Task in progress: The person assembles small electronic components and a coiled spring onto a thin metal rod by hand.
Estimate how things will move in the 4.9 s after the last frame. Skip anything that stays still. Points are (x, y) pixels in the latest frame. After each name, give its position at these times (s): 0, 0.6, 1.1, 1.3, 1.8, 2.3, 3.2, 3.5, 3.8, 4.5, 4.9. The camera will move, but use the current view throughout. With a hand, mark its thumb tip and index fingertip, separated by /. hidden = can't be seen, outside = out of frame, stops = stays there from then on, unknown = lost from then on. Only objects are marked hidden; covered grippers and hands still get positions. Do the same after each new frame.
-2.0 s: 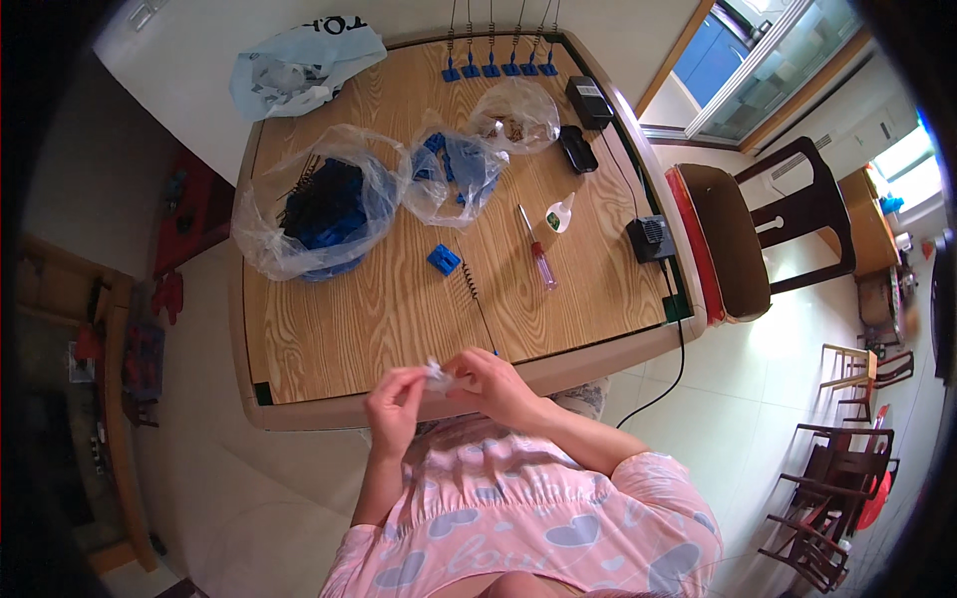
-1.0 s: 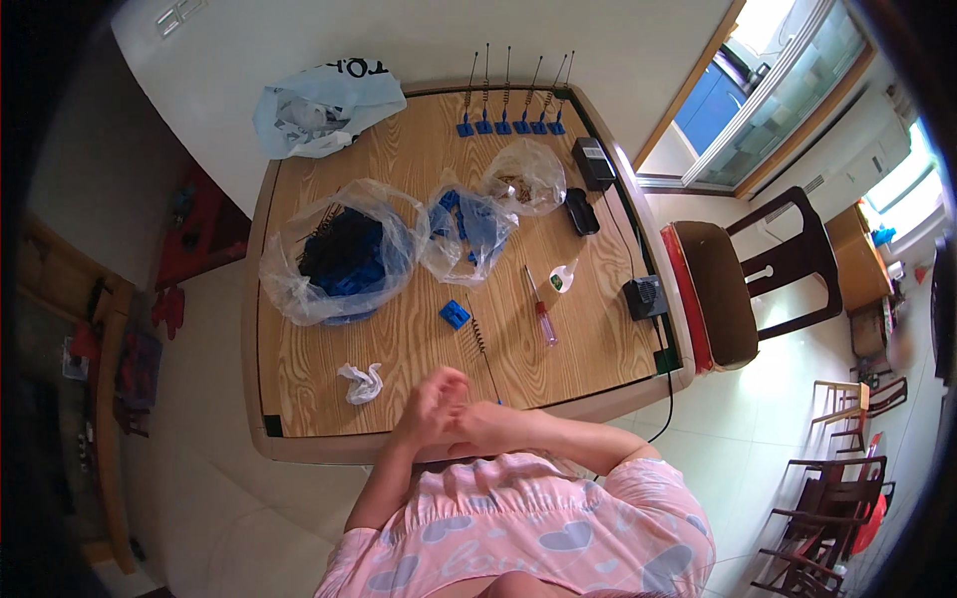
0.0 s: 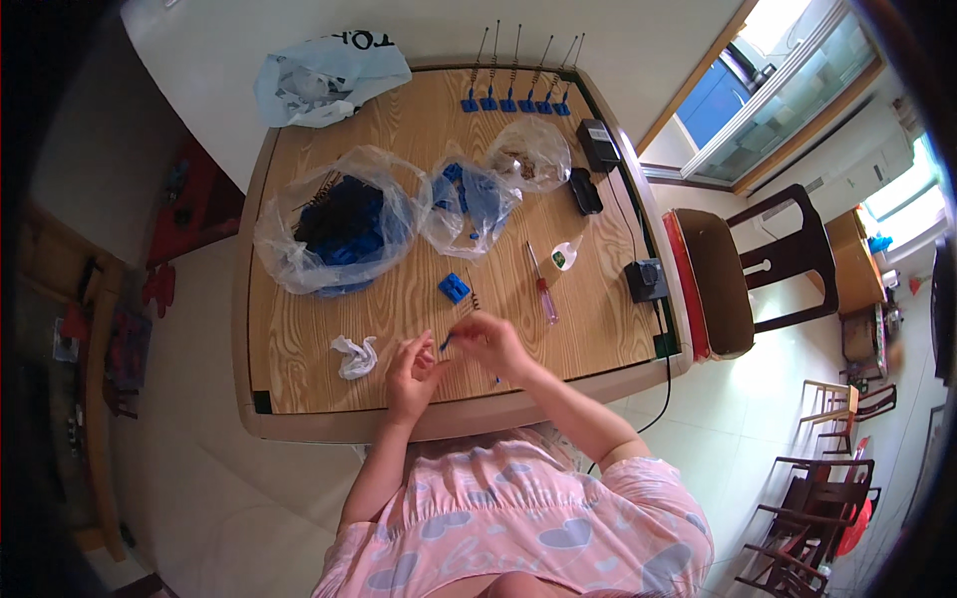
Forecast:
thin black rod with coiled spring: (477, 308) (477, 308) (477, 308) (477, 308) (477, 308) (477, 308) (477, 308) (477, 308) (477, 308) (520, 317) (519, 347)
small blue plastic sleeve: (444, 344) (443, 349) (445, 354) (481, 253) hidden hidden hidden hidden hidden hidden hidden
small blue plastic sleeve: hidden hidden hidden hidden hidden (452, 306) (430, 344) (424, 355) (423, 355) (436, 384) (445, 406)
left hand: (434, 352)/(431, 342) (442, 354)/(438, 348) (446, 359)/(443, 350) (436, 361)/(430, 348) (430, 360)/(427, 351) (430, 363)/(431, 353) (421, 356)/(421, 348) (427, 357)/(427, 347) (425, 356)/(423, 347) (451, 383)/(449, 380) (453, 408)/(453, 393)
right hand: (457, 336)/(457, 328) (496, 334)/(484, 323) (464, 357)/(457, 344) (486, 258)/(484, 248) (476, 230)/(474, 227) (462, 310)/(462, 301) (493, 323)/(495, 312) (495, 315)/(496, 307) (507, 347)/(513, 343) (512, 365)/(513, 369) (480, 384)/(476, 385)

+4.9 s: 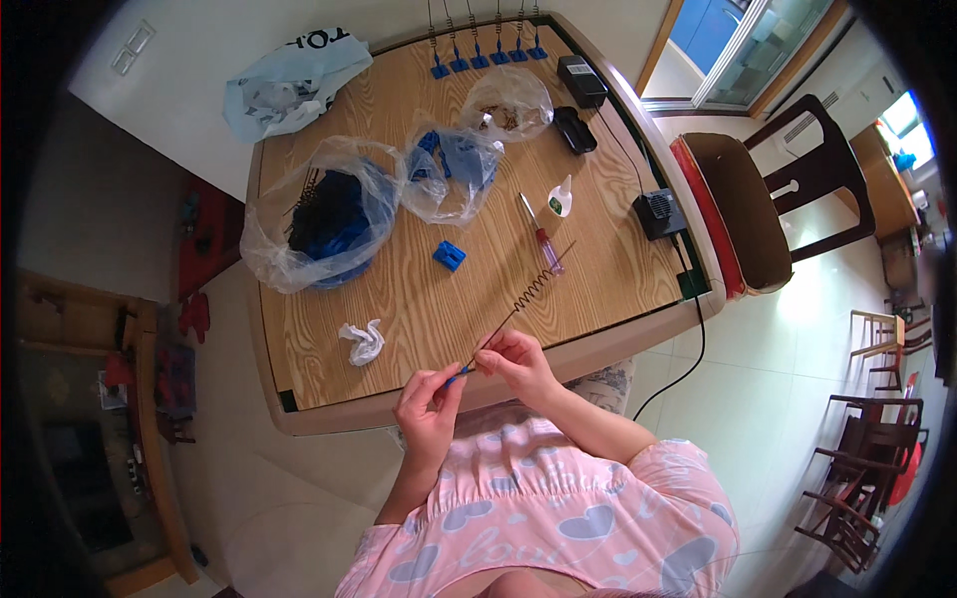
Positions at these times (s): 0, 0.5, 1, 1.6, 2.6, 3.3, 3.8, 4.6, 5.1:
thin black rod with coiled spring: (516, 308) (526, 323) (509, 331) (519, 360) (494, 362) (492, 356) (494, 356) (505, 363) (508, 365)
small blue plastic sleeve: (450, 380) (452, 383) (437, 389) (440, 391) (398, 379) (406, 360) (410, 362) hidden hidden
left hand: (459, 381)/(456, 366) (461, 377)/(457, 371) (450, 382)/(445, 376) (438, 390)/(434, 386) (395, 381)/(392, 373) (412, 366)/(404, 351) (410, 367)/(405, 353) (428, 378)/(425, 374) (430, 379)/(427, 375)
right hand: (481, 353)/(479, 355) (481, 363)/(480, 362) (487, 352)/(474, 335) (494, 375)/(486, 369) (512, 369)/(497, 357) (510, 363)/(497, 353) (511, 363)/(499, 353) (530, 369)/(521, 363) (530, 372)/(525, 368)

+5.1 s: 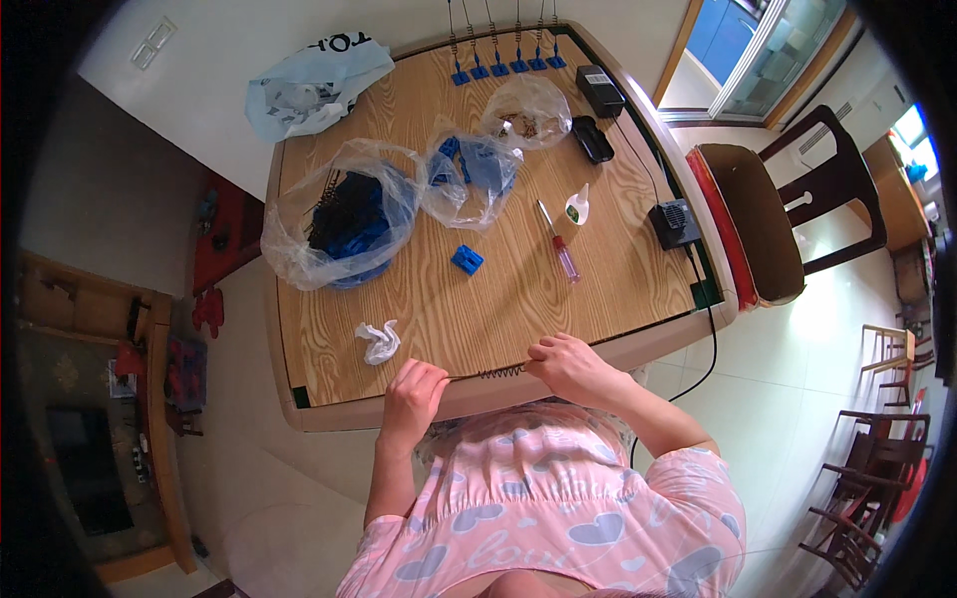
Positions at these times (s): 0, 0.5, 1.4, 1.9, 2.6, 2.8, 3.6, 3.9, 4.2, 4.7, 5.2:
crumpled white tissue: (378, 342) (378, 342) (378, 342) (385, 340) (459, 359) (434, 344) (401, 340) stops
thin black rod with coiled spring: (522, 369) (525, 364) (547, 288) (540, 286) (529, 287) stops
square blue plastic base: (468, 260) (468, 260) (468, 260) (468, 260) (468, 260) (468, 260) (484, 300) (487, 311) stops
small blue plastic sleeve: hidden (444, 375) (524, 256) (519, 247) (505, 252) stops
left hand: (445, 381)/(441, 376) (442, 379)/(442, 373) (440, 350)/(439, 344) (399, 347)/(397, 337) (473, 361)/(447, 327) (436, 356)/(412, 330) (492, 313)/(478, 287) (493, 328)/(480, 302) stops
right hand: (543, 377)/(539, 372) (549, 372)/(544, 366) (553, 305)/(561, 298) (545, 306)/(553, 285) (487, 359)/(485, 347) (496, 334)/(491, 324) (602, 263)/(603, 252) (602, 262)/(601, 253) (600, 259)/(604, 248) (587, 195)/(597, 177) (589, 187)/(590, 179)

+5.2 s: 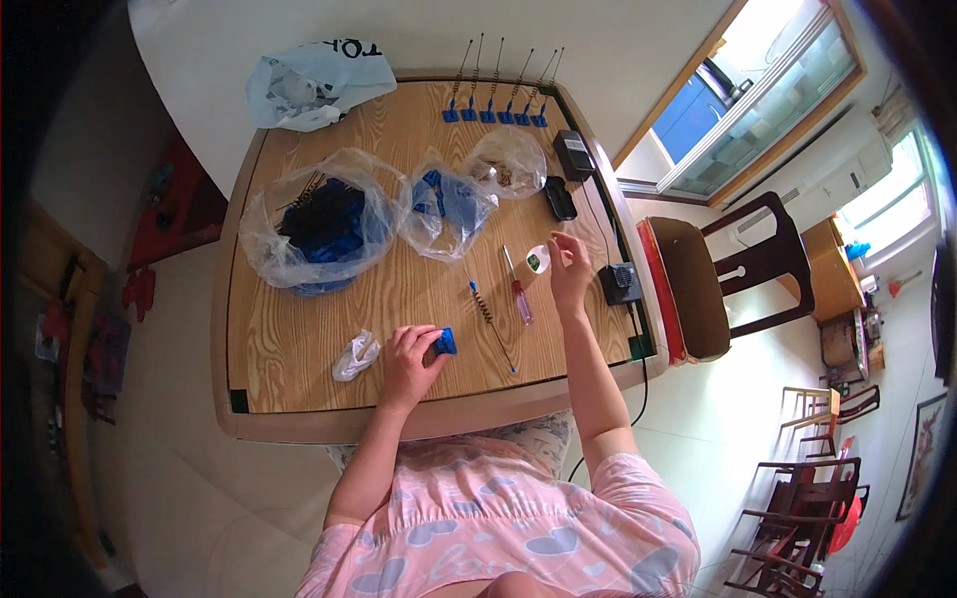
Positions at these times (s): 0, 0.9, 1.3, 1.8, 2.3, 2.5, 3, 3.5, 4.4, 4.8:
small white glue bottle: (538, 259) (538, 259) (538, 258) (518, 314) (485, 346) stops
translucent glue cap: (553, 241) hidden hidden (565, 288) stops
right hand: (553, 241)/(555, 234) (568, 283)/(572, 276) (546, 264)/(563, 250) (516, 319)/(526, 308) (492, 354)/(494, 336) stops

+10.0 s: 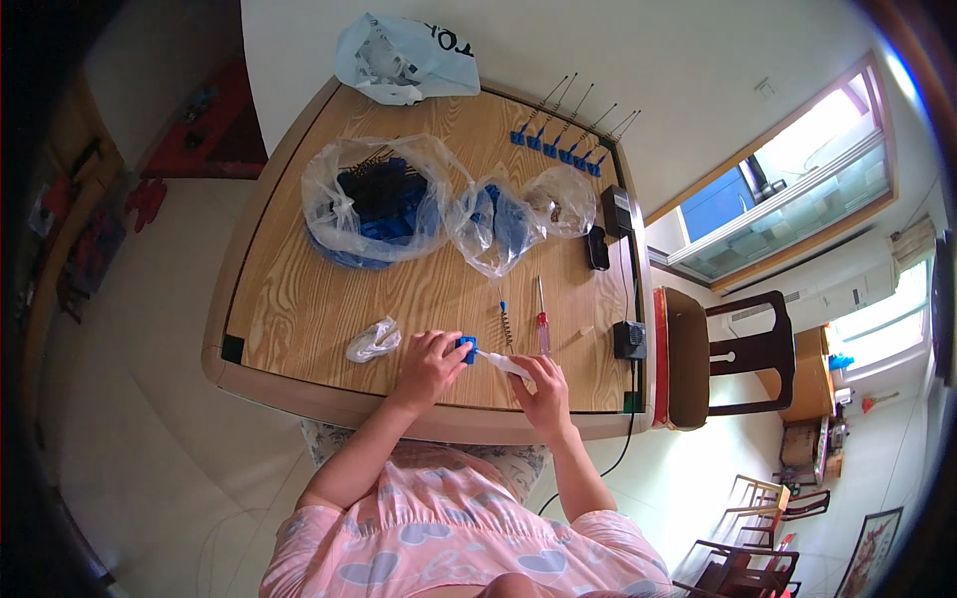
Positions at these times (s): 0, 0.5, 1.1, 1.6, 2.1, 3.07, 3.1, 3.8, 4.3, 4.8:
small white glue bottle: (507, 365) (507, 364) (508, 364) (508, 365) (506, 364) (507, 365) (507, 365) (509, 364) (506, 364) (565, 320)
right hand: (514, 377)/(516, 358) (514, 375)/(516, 357) (514, 374)/(517, 356) (513, 376)/(516, 359) (513, 374)/(515, 357) (515, 376)/(516, 358) (515, 376)/(516, 357) (516, 374)/(520, 356) (513, 375)/(514, 357) (562, 330)/(572, 321)

